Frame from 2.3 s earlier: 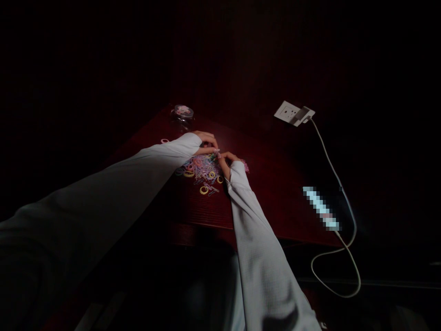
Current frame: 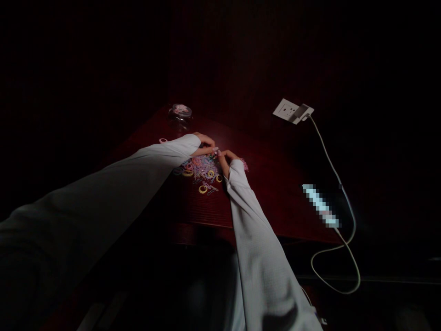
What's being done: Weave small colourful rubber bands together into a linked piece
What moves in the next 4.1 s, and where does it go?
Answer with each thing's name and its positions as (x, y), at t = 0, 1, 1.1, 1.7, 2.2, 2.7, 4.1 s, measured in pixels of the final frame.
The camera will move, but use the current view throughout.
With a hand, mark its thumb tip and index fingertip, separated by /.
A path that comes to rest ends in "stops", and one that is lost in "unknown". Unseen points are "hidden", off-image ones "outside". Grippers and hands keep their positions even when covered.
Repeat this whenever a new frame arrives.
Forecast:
left hand: (216, 149)/(212, 155) (216, 150)/(208, 156) (216, 151)/(207, 156) (215, 149)/(206, 153) (212, 145)/(203, 149) (208, 137)/(200, 143) (215, 150)/(208, 155)
right hand: (215, 149)/(216, 161) (214, 149)/(217, 161) (214, 150)/(218, 161) (216, 150)/(219, 160) (218, 150)/(221, 160) (223, 150)/(226, 159) (213, 151)/(214, 158)

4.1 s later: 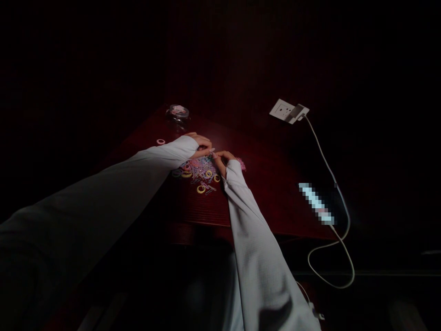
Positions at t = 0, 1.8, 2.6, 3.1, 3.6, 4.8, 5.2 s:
left hand: (213, 150)/(206, 155) (209, 145)/(202, 151) (196, 112)/(195, 132) (211, 131)/(211, 150) (206, 149)/(205, 149) (210, 145)/(206, 147) (210, 142)/(207, 149)
right hand: (211, 151)/(212, 158) (264, 160)/(254, 165) (221, 142)/(214, 146) (221, 141)/(210, 147) (219, 145)/(216, 150) (216, 148)/(213, 154) (215, 149)/(213, 155)

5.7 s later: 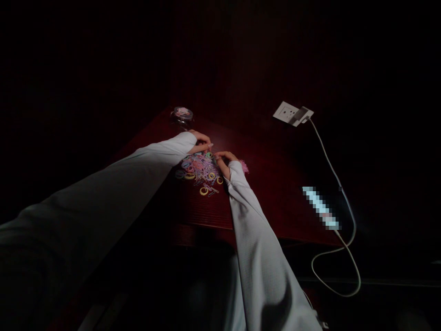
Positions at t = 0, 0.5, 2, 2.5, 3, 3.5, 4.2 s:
left hand: (213, 145)/(209, 152) (212, 146)/(209, 153) (213, 146)/(208, 153) (212, 147)/(209, 152) (214, 156)/(212, 154) (212, 152)/(210, 153) (213, 152)/(211, 152)
right hand: (213, 156)/(211, 157) (209, 162)/(209, 160) (207, 167)/(206, 160) (207, 158)/(213, 157) (207, 157)/(213, 157) (207, 160)/(211, 153) (212, 160)/(209, 155)

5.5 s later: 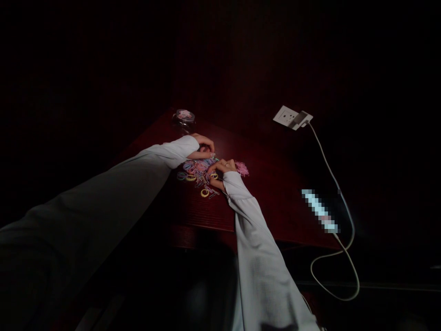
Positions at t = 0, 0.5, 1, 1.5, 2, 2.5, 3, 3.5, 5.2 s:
small pink rubber band: hidden hidden hidden hidden (213, 165) (217, 162) (216, 162) (216, 161) (225, 156)
right hand: (205, 177)/(204, 174) (213, 176)/(206, 173) (203, 179)/(203, 174) (203, 177)/(203, 174) (212, 168)/(210, 166) (215, 162)/(215, 161) (215, 162)/(214, 161) (214, 155)/(214, 164) (224, 153)/(223, 159)

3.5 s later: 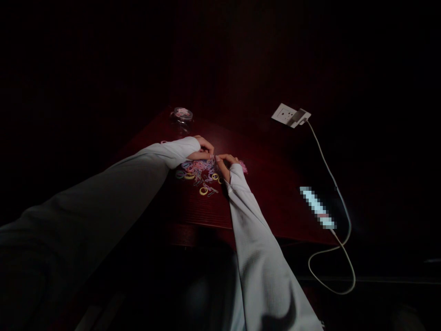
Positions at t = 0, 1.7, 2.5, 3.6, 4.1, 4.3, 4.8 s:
small pink rubber band: (215, 159) (224, 154) stops
right hand: (213, 154)/(213, 162) (223, 152)/(222, 158) (225, 150)/(221, 159) (219, 150)/(217, 165) (219, 150)/(219, 165) (218, 150)/(220, 165) (224, 153)/(226, 165)

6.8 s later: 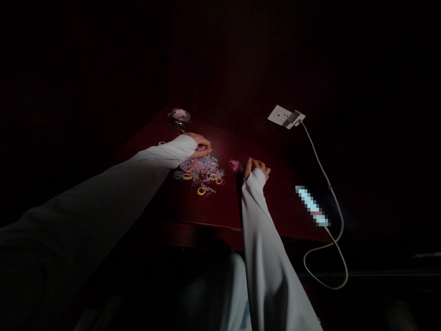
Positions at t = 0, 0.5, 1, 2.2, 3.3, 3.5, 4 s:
left hand: (210, 151)/(204, 155) (206, 131)/(204, 136) (121, 77)/(157, 108) (204, 130)/(199, 148) (212, 141)/(208, 154) (212, 139)/(207, 153) (209, 141)/(203, 151)
right hand: (249, 158)/(245, 161) (222, 149)/(219, 148) (215, 146)/(204, 149) (206, 155)/(200, 152) (201, 161)/(201, 157) (202, 162)/(199, 154) (204, 160)/(204, 157)

